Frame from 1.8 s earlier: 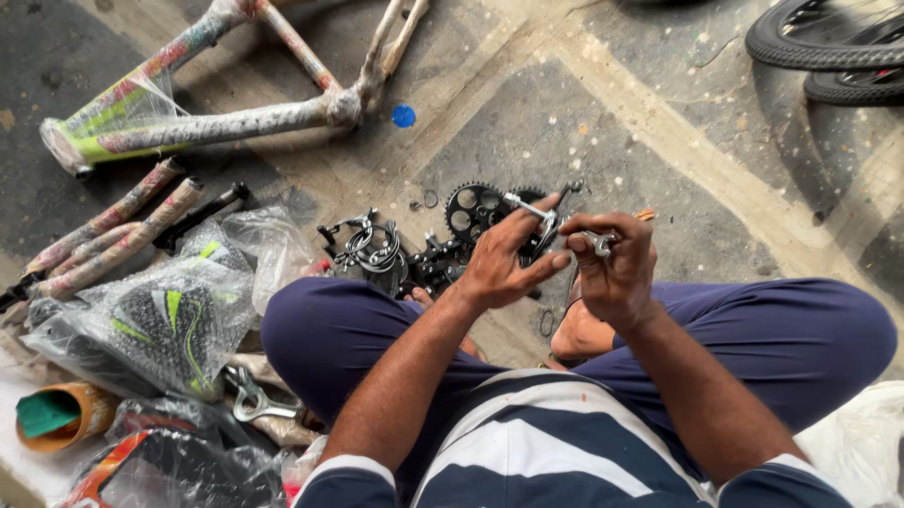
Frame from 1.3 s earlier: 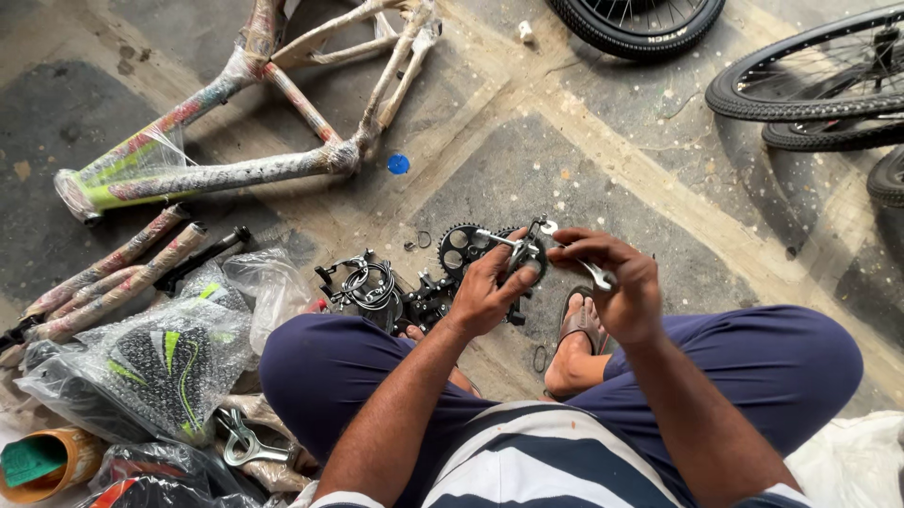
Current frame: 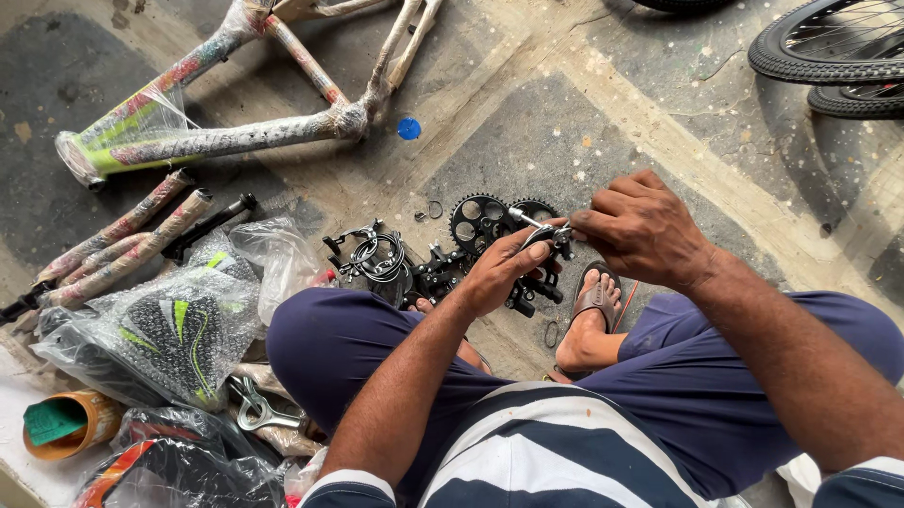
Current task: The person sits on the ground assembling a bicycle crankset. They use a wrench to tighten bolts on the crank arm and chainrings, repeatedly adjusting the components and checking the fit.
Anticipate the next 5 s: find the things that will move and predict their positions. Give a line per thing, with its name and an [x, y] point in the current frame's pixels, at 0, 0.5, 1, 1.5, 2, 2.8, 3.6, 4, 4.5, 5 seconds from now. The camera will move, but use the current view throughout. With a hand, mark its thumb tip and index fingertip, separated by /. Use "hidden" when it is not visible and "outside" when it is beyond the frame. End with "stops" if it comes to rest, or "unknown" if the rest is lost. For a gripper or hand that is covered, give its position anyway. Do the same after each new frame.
small silver wrench: [568, 227] [571, 226] [573, 233] [589, 236] [576, 235] [582, 222] [561, 242] [567, 253] [570, 261] [582, 276]
black and silver brake caliper with long bolt: [544, 238] [549, 235] [564, 231] [556, 236] [574, 228] [520, 219] [163, 250] [271, 299] [310, 268] [309, 258]
left hand: [543, 245]/[563, 220] [541, 246]/[563, 221] [540, 247]/[558, 206] [543, 249]/[556, 208] [539, 249]/[559, 214] [467, 222]/[500, 227] [185, 249]/[250, 204] [323, 277]/[311, 281] [359, 277]/[285, 266] [362, 266]/[360, 263]
right hand: [575, 238]/[573, 223] [572, 238]/[588, 236] [575, 241]/[575, 240] [571, 230]/[570, 233] [573, 235]/[571, 239] [580, 222]/[578, 227] [562, 248]/[561, 251] [565, 250]/[567, 250] [568, 262]/[572, 260] [580, 279]/[582, 274]

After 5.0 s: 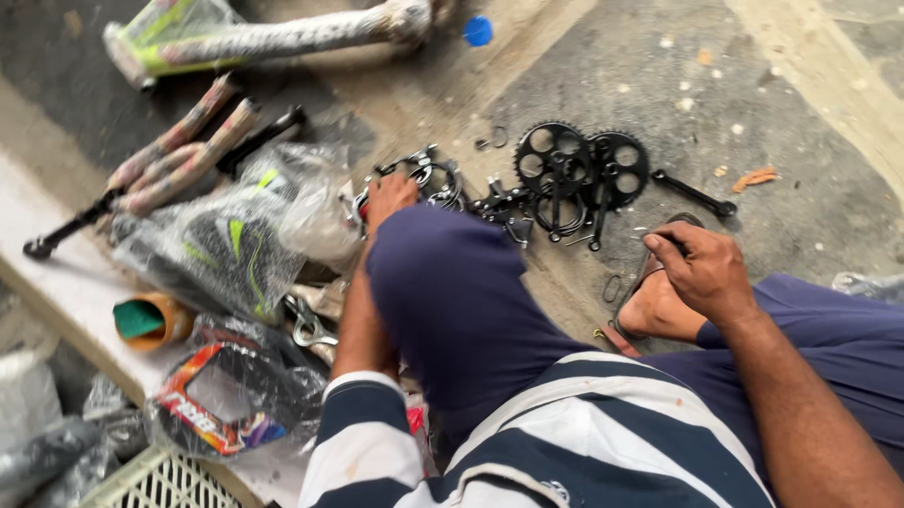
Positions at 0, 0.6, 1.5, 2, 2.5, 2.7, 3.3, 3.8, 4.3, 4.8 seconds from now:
small silver wrench: [653, 236] [641, 245] [623, 219] [624, 222] [624, 215] [625, 215] [725, 158] [713, 118] [731, 118] [724, 115]
black and silver brake caliper with long bolt: [340, 201] [350, 181] stops
black and silver brake caliper: hidden hidden [446, 169] [447, 156] [418, 143] [403, 136] [339, 107] [606, 86] [657, 101] [652, 123]
left hand: [413, 193]/[411, 189] [416, 198]/[403, 188] [422, 176]/[400, 171] [473, 158]/[450, 147] [413, 158]/[396, 164] [398, 157]/[385, 170] [276, 95]/[311, 103] [532, 65]/[561, 79] [587, 75]/[619, 93] [653, 180]/[654, 80]
right hand: [649, 239]/[653, 232] [633, 248]/[637, 243] [627, 222]/[633, 220] [626, 226]/[635, 225] [624, 218]/[631, 217] [628, 218]/[634, 215] [696, 169]/[690, 173] [673, 118]/[640, 106] [711, 103]/[673, 119] [701, 110]/[673, 140]

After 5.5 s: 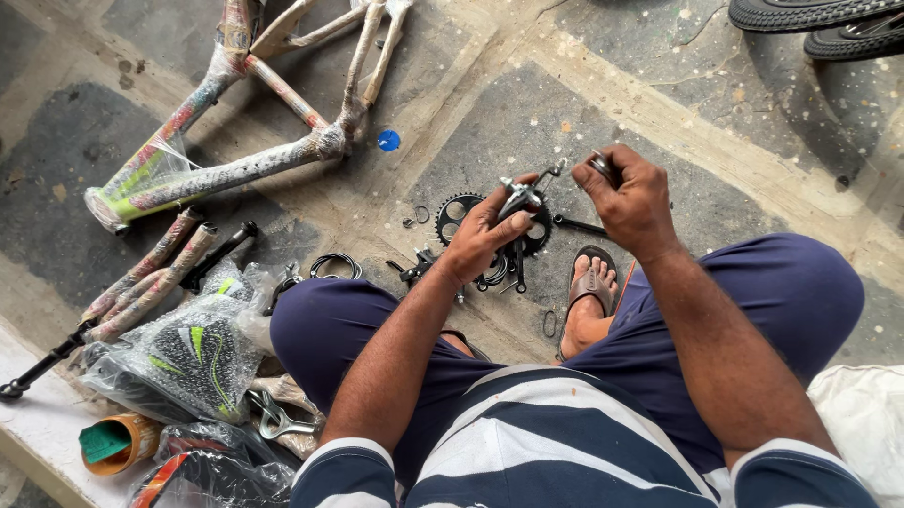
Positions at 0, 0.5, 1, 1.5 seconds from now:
small silver wrench: [602, 167] [581, 192] [577, 207] [569, 194]
black and silver brake caliper: [523, 198] [529, 212] [529, 217] [530, 220]
left hand: [527, 217]/[532, 177] [541, 247]/[522, 202] [535, 255]/[522, 205] [547, 267]/[527, 200]
right hand: [580, 170]/[584, 173] [569, 184]/[578, 186] [565, 195]/[576, 200] [554, 185]/[572, 207]

